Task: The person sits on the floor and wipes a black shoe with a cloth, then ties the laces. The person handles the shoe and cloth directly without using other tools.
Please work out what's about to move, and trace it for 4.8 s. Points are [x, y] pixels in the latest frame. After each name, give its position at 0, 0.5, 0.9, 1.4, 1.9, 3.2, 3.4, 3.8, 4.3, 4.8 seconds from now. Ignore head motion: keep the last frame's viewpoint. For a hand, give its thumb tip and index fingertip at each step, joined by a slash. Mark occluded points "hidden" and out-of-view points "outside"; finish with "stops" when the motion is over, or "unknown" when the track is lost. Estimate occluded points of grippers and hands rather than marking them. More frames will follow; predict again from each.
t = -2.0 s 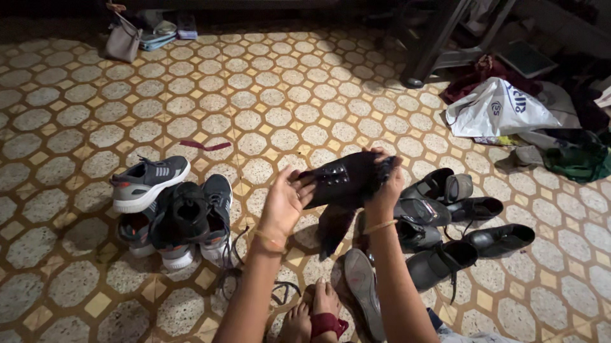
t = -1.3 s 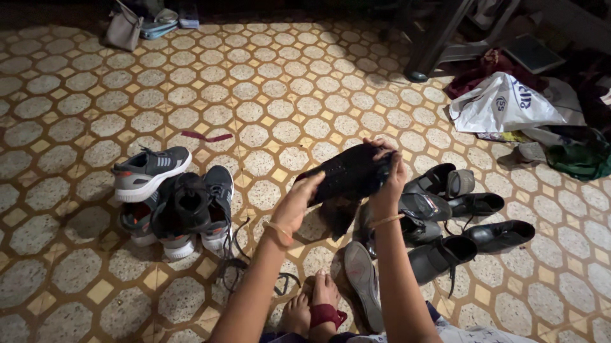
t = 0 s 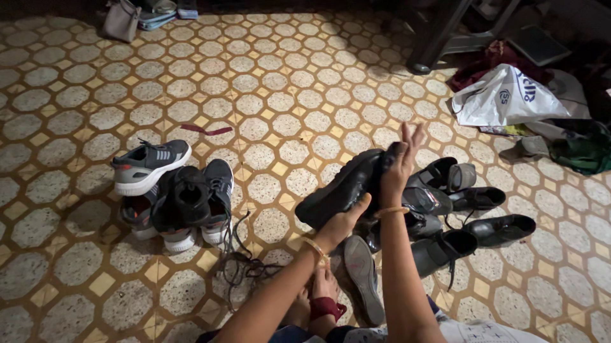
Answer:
black leather shoe: [341, 189] [316, 187] [312, 192] [305, 166] [289, 152] [278, 156] [273, 166] [267, 149] [272, 148] [317, 179]
dark striped cloth: [387, 171] [330, 207] [349, 180] [352, 194] [316, 173] [311, 165] [304, 172] [327, 179] [288, 176] [342, 162]
left hand: [364, 200]/[368, 193] [326, 205]/[318, 197] [337, 200]/[334, 202] [297, 166]/[306, 168] [261, 156]/[276, 144] [269, 167]/[285, 190] [267, 164]/[285, 186] [222, 160]/[251, 144] [236, 156]/[275, 150] [304, 174]/[325, 169]
right hand: [402, 141]/[402, 123] [275, 205]/[249, 197] [360, 148]/[357, 130] [370, 148]/[363, 167] [315, 164]/[316, 164] [283, 180]/[296, 166] [282, 183]/[291, 168] [379, 147]/[360, 143] [289, 192]/[285, 204] [359, 161]/[351, 167]

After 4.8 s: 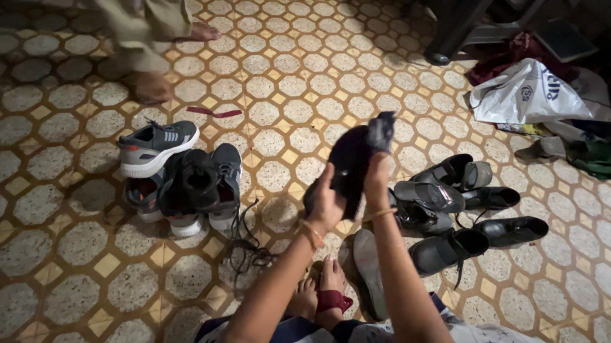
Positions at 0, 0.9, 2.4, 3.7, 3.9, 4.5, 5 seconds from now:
black leather shoe: [339, 171] [281, 142] [298, 159] [327, 153] [337, 194] [335, 177] [405, 87]
dark striped cloth: [363, 154] [324, 190] [355, 167] [416, 238] [423, 292] outside [556, 219]
left hand: [326, 166]/[347, 161] [235, 150]/[274, 131] [324, 165]/[318, 154] [342, 160]/[342, 146] [363, 204]/[375, 189] [359, 189]/[361, 175] [353, 69]/[386, 72]
right hand: [381, 155]/[371, 160] [357, 165]/[341, 164] [389, 153]/[382, 162] outside outside outside outside

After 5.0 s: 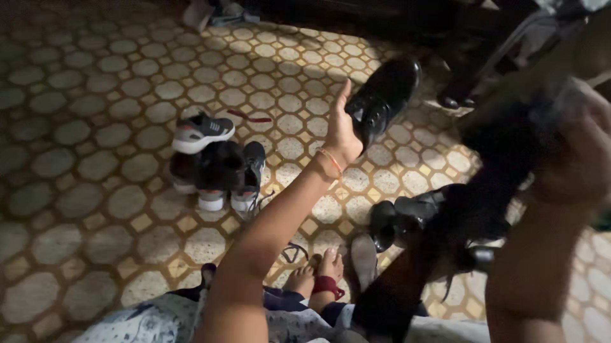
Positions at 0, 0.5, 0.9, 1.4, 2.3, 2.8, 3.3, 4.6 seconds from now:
black leather shoe: [382, 100] [345, 118] [351, 155] [322, 137] [318, 159] [314, 157] [321, 171] [277, 132]
dark striped cloth: [477, 191] [355, 122] [370, 140] [340, 144] [345, 152] [328, 133] [304, 142] [351, 209]
left hand: [346, 85]/[370, 90] [304, 122]/[341, 120] [334, 160]/[351, 156] [290, 141]/[319, 136] [341, 164]/[336, 146] [342, 174]/[337, 162] [351, 185]/[347, 175] [266, 125]/[275, 125]
right hand: [527, 15]/[500, 15] [344, 161]/[339, 160] [363, 153]/[364, 158] [338, 180]/[330, 174] [371, 149]/[368, 152] [319, 187]/[323, 190] [328, 174]/[324, 176] [370, 185]/[380, 187]

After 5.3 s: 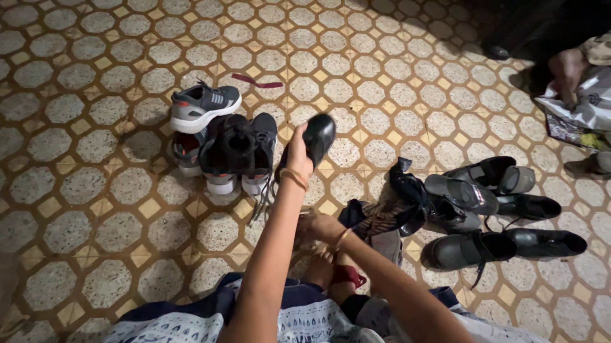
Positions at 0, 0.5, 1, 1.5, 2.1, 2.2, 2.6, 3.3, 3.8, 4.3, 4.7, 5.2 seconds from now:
black leather shoe: [310, 145] [319, 161] [315, 135] [308, 131] [310, 134] [310, 134] [310, 135] [330, 180] [335, 187] stops
black shoelace: [298, 233] [374, 172] [365, 180] [336, 199] [336, 199] [333, 202] [329, 203] [402, 167] [421, 160] [392, 146] [378, 136] [373, 159]
black shoelace: [322, 216] [346, 189] [347, 191] [337, 216] stops
left hand: [303, 124]/[312, 123] [313, 142]/[320, 140] [305, 121]/[309, 120] [299, 118]/[303, 117] [303, 119]/[307, 119] [302, 120]/[306, 119] [301, 123]/[306, 124] [336, 167]/[337, 173] [397, 167]/[396, 174] [301, 126]/[302, 136] [231, 107]/[236, 120] [274, 109]/[285, 92]
right hand: [304, 236]/[301, 228] [404, 149]/[402, 152] [390, 147]/[379, 151] [363, 188]/[359, 184] [338, 212]/[337, 209] [337, 210]/[333, 207] [344, 193]/[341, 192] [436, 120]/[425, 120] [434, 120]/[420, 116] [475, 119]/[460, 114] [536, 121]/[522, 115] [482, 130]/[468, 134]

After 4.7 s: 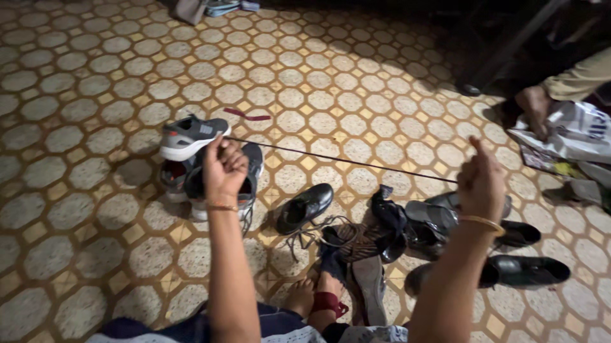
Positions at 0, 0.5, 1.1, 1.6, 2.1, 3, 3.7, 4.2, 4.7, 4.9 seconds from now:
black shoelace: [344, 160] [339, 180] [352, 200] [360, 202] [356, 203] [348, 205] [325, 222] stops
left hand: [218, 136]/[222, 148] [255, 137]/[265, 124] [329, 175]/[336, 168] [356, 182]/[355, 167] [350, 170]/[338, 168] [332, 167]/[324, 177] [316, 217]/[313, 214] stops
right hand: [482, 148]/[471, 144] [440, 156]/[429, 161] [384, 163]/[380, 162] [357, 176]/[352, 179] [352, 173]/[346, 178] [335, 177]/[338, 174] [322, 213]/[324, 209] stops

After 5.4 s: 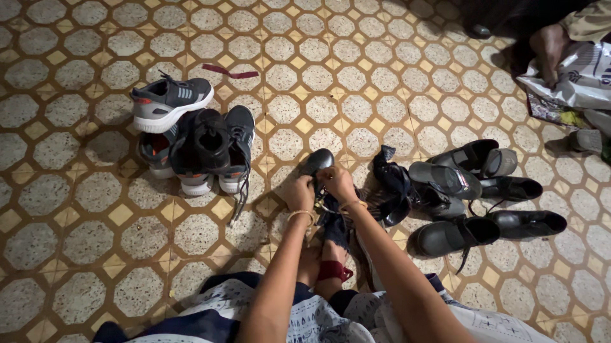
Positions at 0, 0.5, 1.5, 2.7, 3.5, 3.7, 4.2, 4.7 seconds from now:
black leather shoe: [312, 172] [313, 174] [307, 174] [307, 176] [293, 179] [301, 177] [299, 175] [299, 170]
black shoelace: [322, 193] [319, 190] [318, 195] [299, 172] [311, 180] [317, 177] stops
left hand: [312, 180]/[311, 177] [311, 180]/[311, 177] [308, 181]/[308, 179] [271, 161]/[272, 162] [301, 170]/[301, 176] [304, 173]/[301, 180] [304, 174]/[301, 180] [312, 174]/[309, 179]
right hand: [320, 178]/[320, 174] [314, 187]/[322, 183] [316, 192]/[323, 188] [314, 188]/[324, 185] [309, 178]/[311, 176] [315, 173]/[319, 172] stops

